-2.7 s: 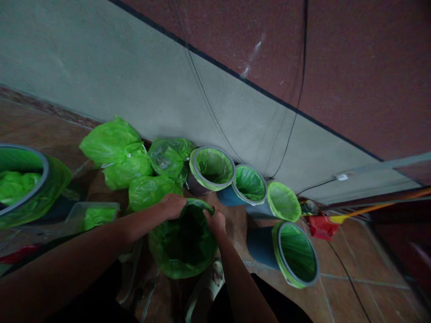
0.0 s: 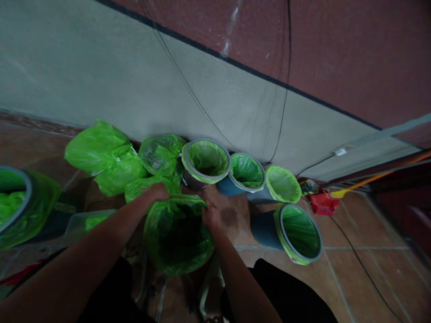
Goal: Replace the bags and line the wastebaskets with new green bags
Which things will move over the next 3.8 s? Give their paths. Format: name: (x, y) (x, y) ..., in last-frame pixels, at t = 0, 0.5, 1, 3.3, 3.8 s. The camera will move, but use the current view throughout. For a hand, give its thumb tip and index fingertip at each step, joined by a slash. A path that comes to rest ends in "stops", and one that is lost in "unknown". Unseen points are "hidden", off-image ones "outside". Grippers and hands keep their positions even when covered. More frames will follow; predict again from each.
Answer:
right hand: (204, 208)/(205, 201) (199, 200)/(196, 198) (205, 206)/(205, 205) (185, 218)/(184, 216) (208, 200)/(205, 197)

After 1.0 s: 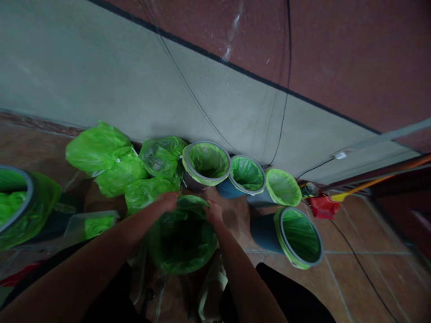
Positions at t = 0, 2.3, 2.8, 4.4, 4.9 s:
left hand: (179, 207)/(180, 202) (180, 204)/(187, 194) (189, 199)/(192, 197) unknown
right hand: (205, 208)/(205, 207) (185, 220)/(184, 218) (208, 202)/(205, 199) unknown

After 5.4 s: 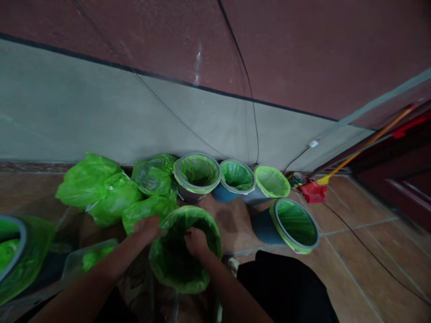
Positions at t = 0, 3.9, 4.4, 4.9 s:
gray plastic rim ring: (198, 171) (190, 240) (187, 241) (186, 245)
left hand: (162, 232)/(159, 225) (171, 227)/(171, 224) (164, 227)/(163, 226) (161, 231)/(161, 232)
right hand: (187, 237)/(185, 236) (222, 251)/(219, 247) (219, 251)/(217, 244) (218, 247)/(220, 237)

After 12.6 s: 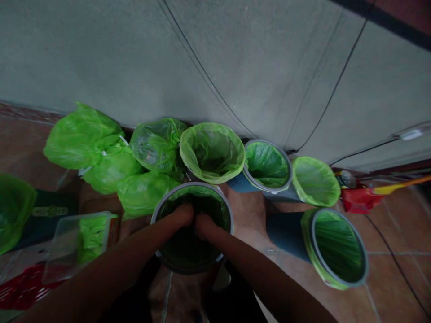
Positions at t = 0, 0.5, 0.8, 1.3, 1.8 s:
left hand: (193, 216)/(195, 211) (191, 233)/(190, 231) unknown

